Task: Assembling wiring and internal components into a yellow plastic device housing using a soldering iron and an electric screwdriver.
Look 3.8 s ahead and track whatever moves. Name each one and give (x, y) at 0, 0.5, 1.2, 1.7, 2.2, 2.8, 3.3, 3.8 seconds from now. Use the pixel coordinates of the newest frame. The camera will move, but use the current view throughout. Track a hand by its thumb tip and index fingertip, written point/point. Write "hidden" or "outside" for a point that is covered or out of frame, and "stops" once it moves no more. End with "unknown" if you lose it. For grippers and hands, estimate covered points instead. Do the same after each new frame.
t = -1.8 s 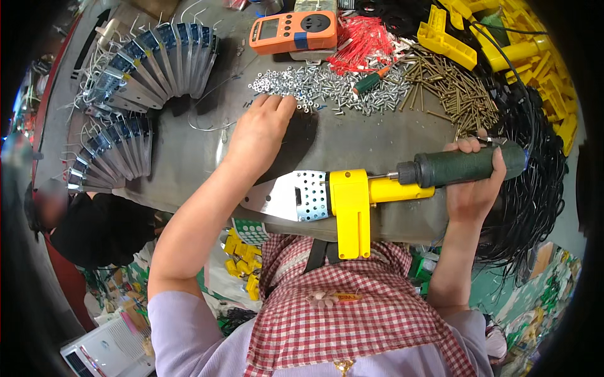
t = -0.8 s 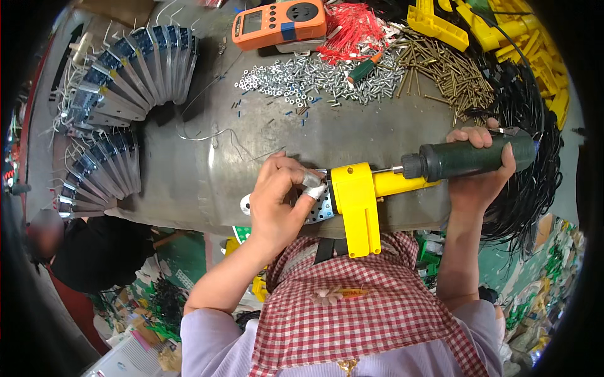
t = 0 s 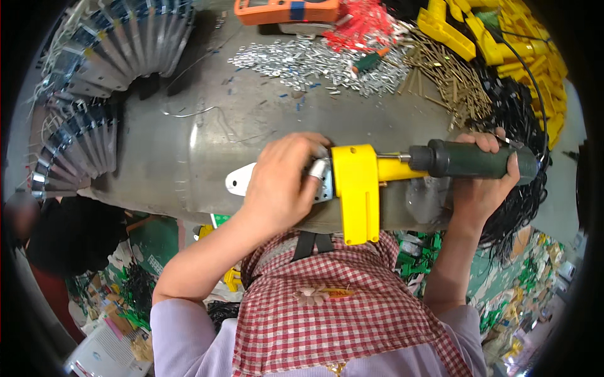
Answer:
dark green electric screwdriver: (470, 160) (478, 180) (469, 180) (463, 181) stops
yellow pipe welder with plate and cord: (356, 175) (351, 175) (354, 176) (352, 173) (352, 173) (352, 173) (346, 172) (342, 175)
left hand: (314, 170)/(318, 152) (319, 199)/(314, 136) (321, 195)/(324, 134) (278, 120)/(287, 105) (267, 132)/(282, 115) (284, 153)/(281, 145) (297, 195)/(295, 193) (302, 199)/(304, 187)
right hand: (515, 156)/(501, 129) (518, 175)/(506, 145) (512, 180)/(502, 150) (506, 178)/(493, 145) (508, 174)/(493, 141) (505, 173)/(489, 142) (506, 174)/(493, 148) (505, 173)/(491, 148)

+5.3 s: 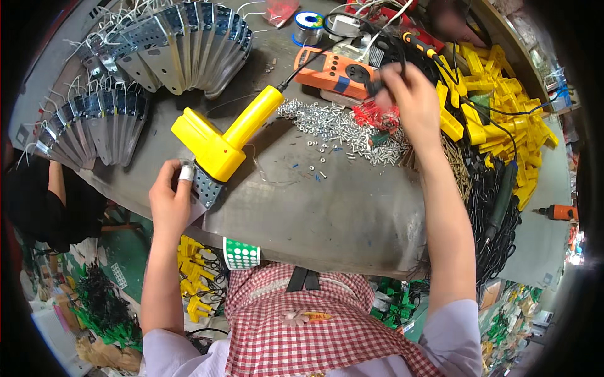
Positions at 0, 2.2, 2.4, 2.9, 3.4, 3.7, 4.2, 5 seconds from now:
yellow pipe welder with plate and cord: (219, 151) (226, 144) (226, 132) (129, 244) (174, 265) hidden hidden hidden
perforated metal heating plate with wires: hidden hidden hidden hidden hidden hidden (267, 203) (288, 210)
black plastic spacer ring: hidden hidden hidden hidden hidden (337, 210) (352, 210) (367, 218)
left hand: (186, 174)/(185, 168) (219, 222)/(207, 209) (237, 167)/(238, 137) (103, 232)/(98, 204) (206, 281)/(200, 270) (120, 193)/(106, 190) (222, 224)/(227, 198) (334, 227)/(350, 206)
right hand: (385, 73)/(384, 77) (238, 116)/(238, 110) (378, 47)/(383, 41) (417, 97)/(416, 83) (432, 96)/(432, 88) (351, 227)/(347, 213) (351, 233)/(359, 220) (355, 238)/(375, 201)

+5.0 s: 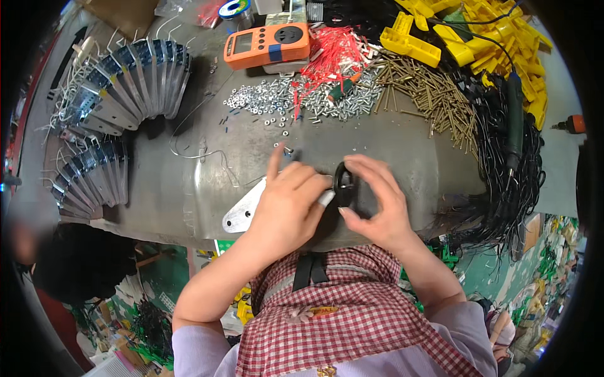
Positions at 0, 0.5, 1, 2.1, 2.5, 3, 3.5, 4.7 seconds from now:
yellow plastic housing with handle: (410, 44) (411, 42) (248, 103) (291, 125) (286, 130) (297, 146) (324, 153) (348, 181)
perforated metal heating plate with wires: (260, 203) (276, 210) (295, 212) (295, 212) (295, 212) (295, 212) (295, 212) (259, 213)
black plastic spacer ring: (343, 186) (334, 194) (324, 204) (324, 204) (324, 204) (324, 204) (324, 204) hidden
long brass screw: hidden hidden hidden hidden (353, 146) (334, 141) (342, 135) hidden
left hand: (317, 205)/(326, 178) (341, 226)/(341, 189) (254, 147)/(233, 117) (273, 156)/(279, 127) (297, 165)/(281, 127) (325, 174)/(302, 138) (317, 169)/(305, 148) (332, 223)/(321, 173)
right hand: (345, 210)/(349, 165) (421, 62)/(428, 41) (408, 114)/(406, 106) (352, 134)/(345, 121) (337, 152)/(331, 138) (344, 124)/(328, 86) (357, 116)/(360, 114) (377, 207)/(363, 178)

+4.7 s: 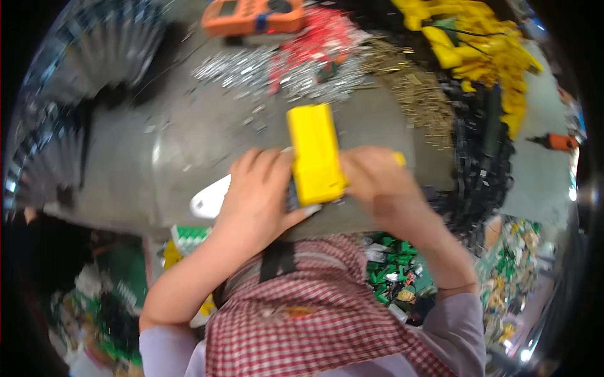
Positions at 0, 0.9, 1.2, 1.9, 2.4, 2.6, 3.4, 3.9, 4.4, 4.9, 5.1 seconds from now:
dark green electric screwdriver: (493, 127) (459, 149) (486, 137) (500, 134) (443, 172) (442, 176) (428, 174) (428, 173) (430, 177) (432, 172) (440, 166)
yellow plastic housing with handle: (319, 165) (330, 183) (322, 185) (323, 184) (324, 183) (320, 183) (325, 183) (323, 185) (322, 182) (324, 180) (333, 167)
perforated metal heating plate with wires: (222, 196) (233, 196) (230, 197) (226, 199) (225, 196) (221, 198) (255, 200) (276, 204) (268, 204) (223, 201) (228, 191)
black plastic spacer ring: hidden (308, 199) (299, 203) (300, 202) (300, 202) (295, 204) (300, 198) (296, 198) (297, 198) (300, 196) (309, 183)
left hand: (300, 209)/(292, 154) (306, 219)/(306, 166) (298, 222)/(301, 169) (302, 222)/(301, 170) (300, 221)/(304, 169) (294, 221)/(299, 167) (230, 136)/(237, 114) (271, 191)/(269, 183) (281, 195)/(278, 183) (279, 193)/(290, 179) (289, 183)/(298, 165)
right hand: (349, 194)/(337, 162) (466, 143)/(466, 126) (476, 124)/(494, 114) (504, 133)/(502, 108) (471, 165)/(459, 144) (473, 173)/(462, 149) (461, 168)/(446, 143) (463, 169)/(447, 142) (469, 177)/(458, 153) (472, 171)/(460, 147) (479, 167)/(468, 141)

